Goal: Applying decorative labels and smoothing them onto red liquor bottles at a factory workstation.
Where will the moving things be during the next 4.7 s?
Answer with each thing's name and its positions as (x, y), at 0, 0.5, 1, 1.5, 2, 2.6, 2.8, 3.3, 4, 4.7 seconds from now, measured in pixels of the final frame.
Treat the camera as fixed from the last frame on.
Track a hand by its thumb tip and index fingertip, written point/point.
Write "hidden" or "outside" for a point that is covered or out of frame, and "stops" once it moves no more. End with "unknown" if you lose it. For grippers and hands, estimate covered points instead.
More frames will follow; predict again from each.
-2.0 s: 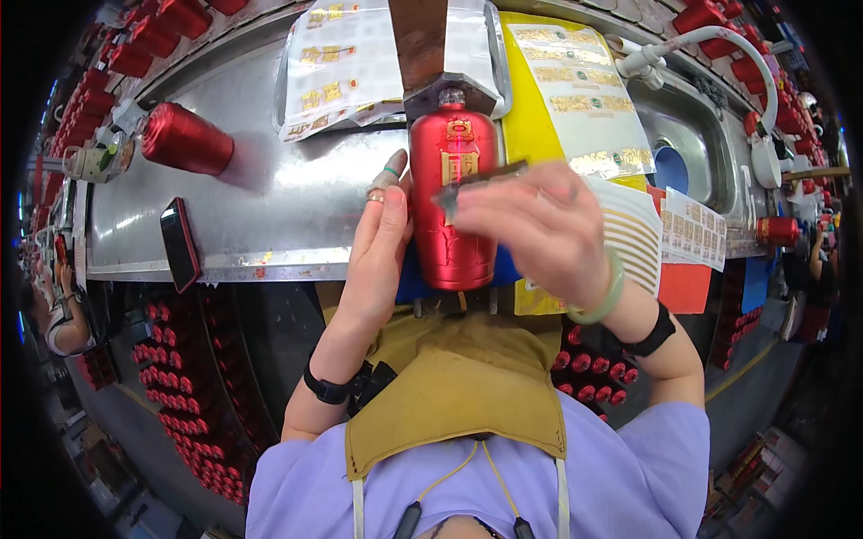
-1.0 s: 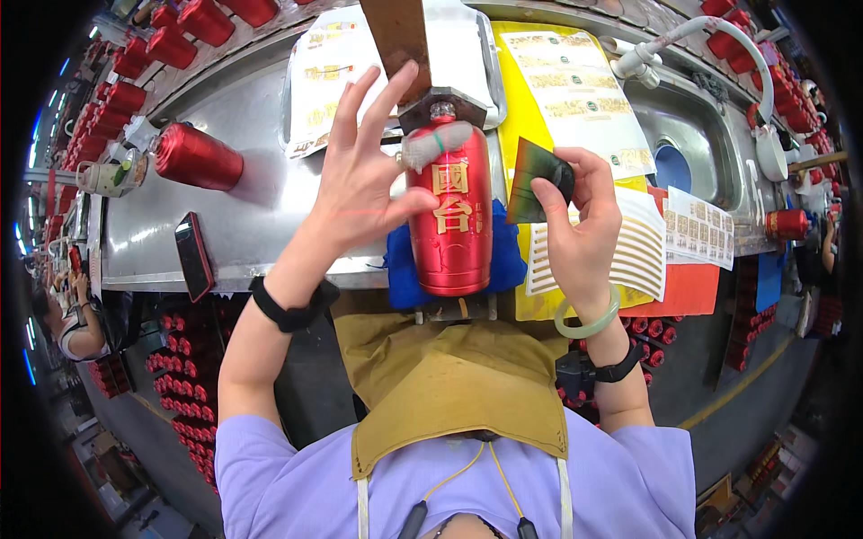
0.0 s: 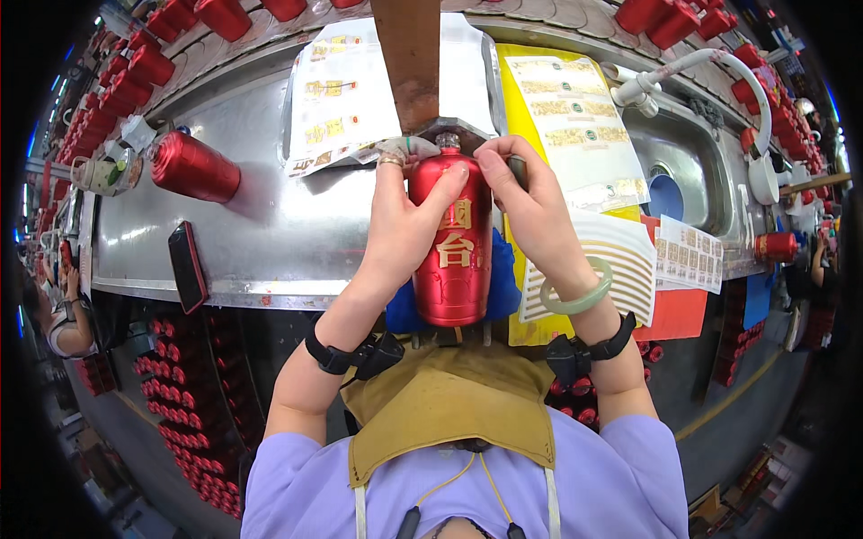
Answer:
dark green scraper card: (502, 168) (585, 134) (585, 153) (581, 203) (539, 278) (533, 276) stops
gold patterned label with green seal: (585, 136) (585, 136) (601, 142) (430, 370) (448, 305) (450, 302) (451, 298) stops
left hand: (460, 169)/(434, 152) (421, 162)/(431, 137) (356, 197)/(376, 174) (381, 208)/(468, 187) (411, 276)/(408, 258) (410, 277)/(406, 268) (414, 273)/(407, 262) (414, 274)/(406, 255) stops
right hand: (481, 158)/(477, 161) (582, 130)/(577, 116) (623, 152)/(628, 147) (488, 229)/(506, 216) (493, 281)/(505, 280) (493, 273)/(502, 270) stops

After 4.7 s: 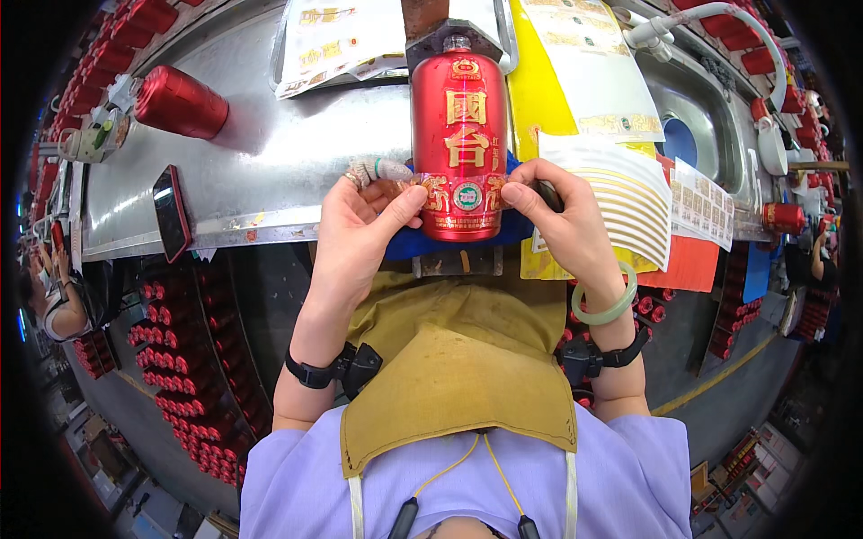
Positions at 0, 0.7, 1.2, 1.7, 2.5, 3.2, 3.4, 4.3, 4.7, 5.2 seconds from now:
dark green scraper card: (547, 198) (548, 198) (547, 197) (515, 205) (519, 216) (556, 196) (538, 183) (560, 184) (535, 195) (520, 206)
left hand: (418, 190)/(408, 172) (418, 189)/(408, 173) (419, 194)/(408, 174) (419, 189)/(404, 168) (470, 259)/(432, 184) (447, 229)/(420, 173) (441, 229)/(425, 177) (441, 220)/(406, 136) (459, 227)/(412, 136) (465, 179)/(408, 110)
right hand: (504, 188)/(509, 194) (503, 189)/(508, 194) (504, 187)/(507, 194) (525, 190)/(517, 165) (457, 244)/(517, 138) (507, 187)/(524, 153) (537, 166)/(545, 134) (569, 172)/(570, 154) (545, 178)/(541, 156) (528, 188)/(525, 164)

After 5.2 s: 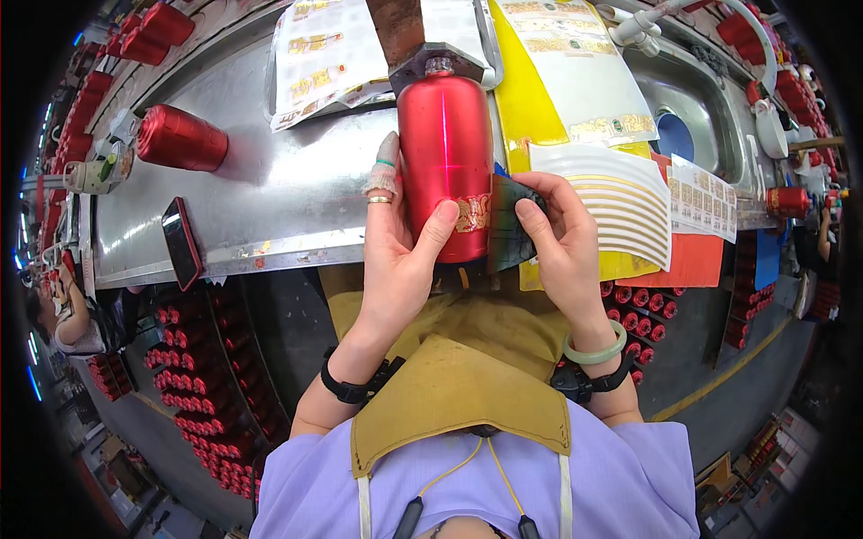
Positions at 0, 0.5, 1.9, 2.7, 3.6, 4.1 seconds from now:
dark green scraper card: (512, 221) (481, 221) (541, 179) (548, 154) (446, 179) (476, 141)
gold patterned label with green seal: (471, 213) (447, 214) (479, 213) (481, 211) (438, 214) (447, 211)
left hand: (453, 201)/(396, 137) (441, 208)/(387, 144) (470, 201)/(407, 137) (465, 247)/(462, 196) (456, 243)/(390, 180) (448, 245)/(387, 174)
right hand: (519, 203)/(515, 179) (493, 201)/(488, 179) (551, 172)/(557, 140) (555, 155)/(562, 129) (480, 217)/(469, 203) (479, 177)/(475, 168)

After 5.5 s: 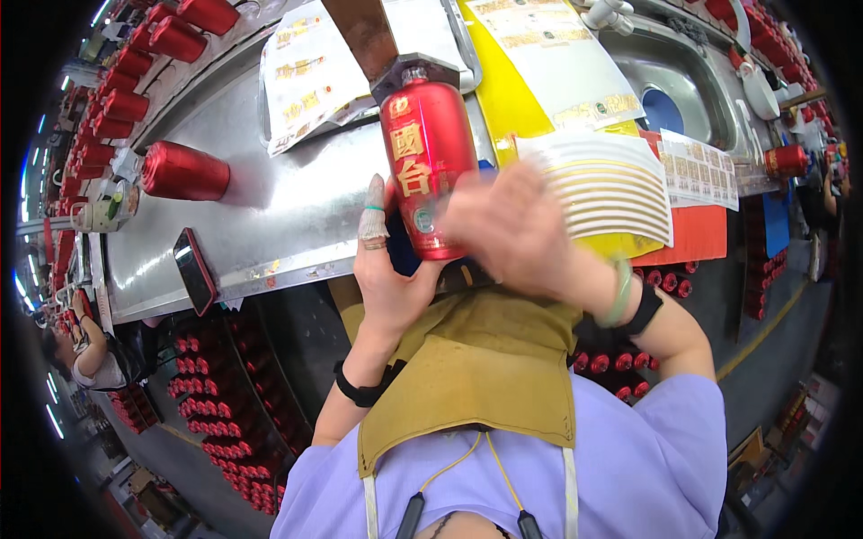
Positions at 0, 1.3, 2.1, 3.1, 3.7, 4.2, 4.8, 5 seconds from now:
dark green scraper card: hidden hidden (530, 181) (585, 151) (576, 205) (518, 252) (525, 246) (525, 247)
gold patterned label with green seal: (425, 217) (435, 217) (446, 215) (445, 215) (446, 205) stops
thin gold trim strip: hidden hidden hidden (580, 162) (516, 201) (458, 248) stops
left hand: (445, 243)/(375, 179) (441, 240)/(371, 168) (445, 249)/(392, 198) (457, 248)/(387, 190) stops
right hand: (467, 213)/(460, 199) (464, 266)/(454, 264) (531, 164)/(540, 157) (564, 164)/(575, 155) (542, 197)/(543, 195) (479, 249)/(489, 243) stops

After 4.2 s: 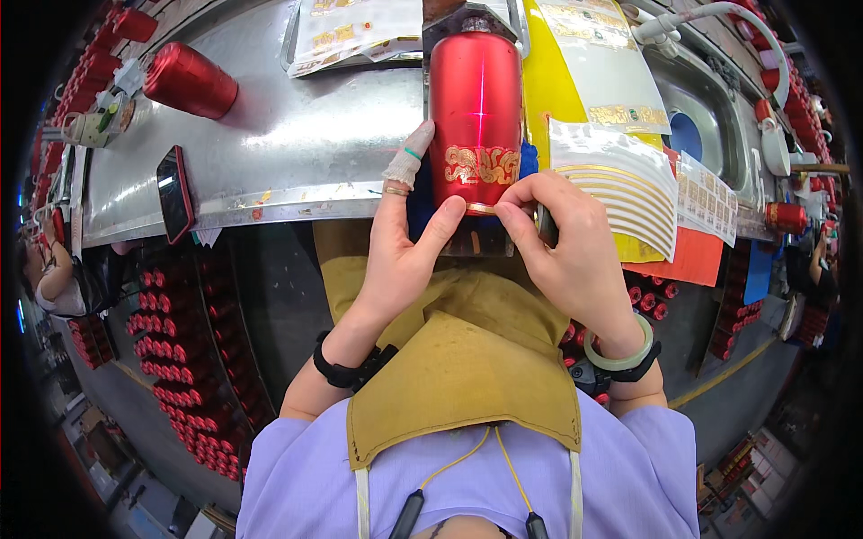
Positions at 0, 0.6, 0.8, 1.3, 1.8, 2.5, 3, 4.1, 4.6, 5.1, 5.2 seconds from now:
dark green scraper card: (545, 224) (551, 220) (551, 221) (560, 219) (569, 218) (584, 214) (577, 214) (569, 214) stops
gold patterned label with green seal: (481, 164) (482, 164) (481, 164) (482, 165) (481, 164) (476, 165) (476, 166) (472, 164) (449, 163) (477, 163) (483, 163)
thin gold trim strip: (481, 208) (480, 209) (477, 209) (486, 210) (495, 210) (510, 209) (500, 208) (494, 208) stops
left hand: (460, 211)/(427, 136) (453, 203)/(423, 135) (452, 203)/(422, 135) (443, 202)/(419, 140) (451, 204)/(456, 191) (468, 209)/(487, 205) (462, 203)/(444, 183) (452, 203)/(445, 179) (444, 205)/(433, 176) (449, 204)/(441, 178) (451, 204)/(450, 182)

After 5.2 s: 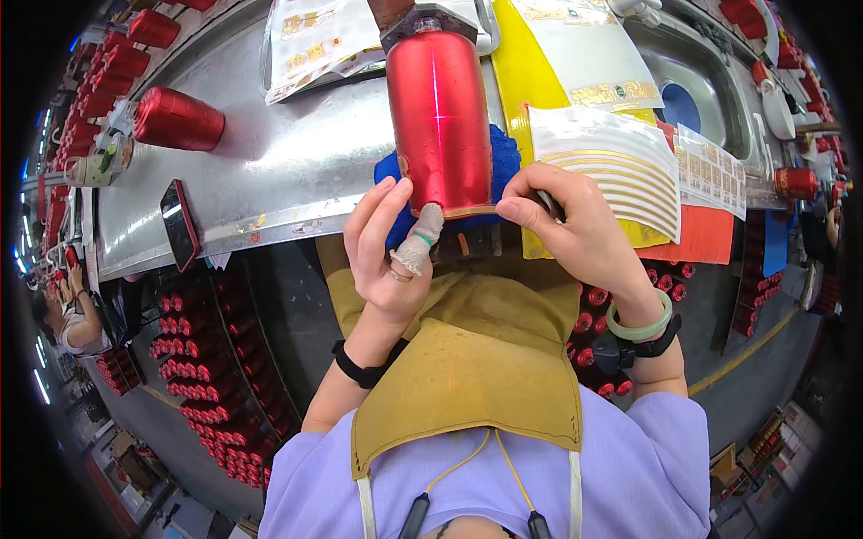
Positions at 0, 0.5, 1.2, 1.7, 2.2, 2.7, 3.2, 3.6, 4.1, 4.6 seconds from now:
dark green scraper card: (549, 205) (534, 208) (528, 199) (516, 200) (532, 211) (499, 222) (496, 224) (494, 224) (502, 222) (530, 148)
gold patterned label with green seal: (457, 164) (486, 161) (468, 164) (469, 165) (469, 164) (449, 167) (434, 171) (420, 168) (477, 158) (442, 167)
thin gold trim strip: (468, 210) (460, 212) (455, 213) (447, 216) (454, 212) (443, 214) (440, 213) (438, 214) (442, 210) (449, 209)
left hand: (430, 210)/(420, 190) (431, 211)/(420, 194) (429, 212)/(428, 198) (430, 214)/(419, 194) (476, 213)/(419, 182) (427, 206)/(413, 165) (429, 205)/(395, 154) (437, 206)/(398, 158) (421, 203)/(394, 156) (430, 197)/(384, 140)
right hand: (502, 206)/(511, 206) (485, 209)/(505, 201) (475, 200)/(498, 202) (466, 200)/(489, 203) (542, 192)/(533, 168) (501, 197)/(503, 183) (501, 197)/(499, 184) (502, 194)/(499, 183) (509, 198)/(506, 187) (541, 155)/(535, 116)

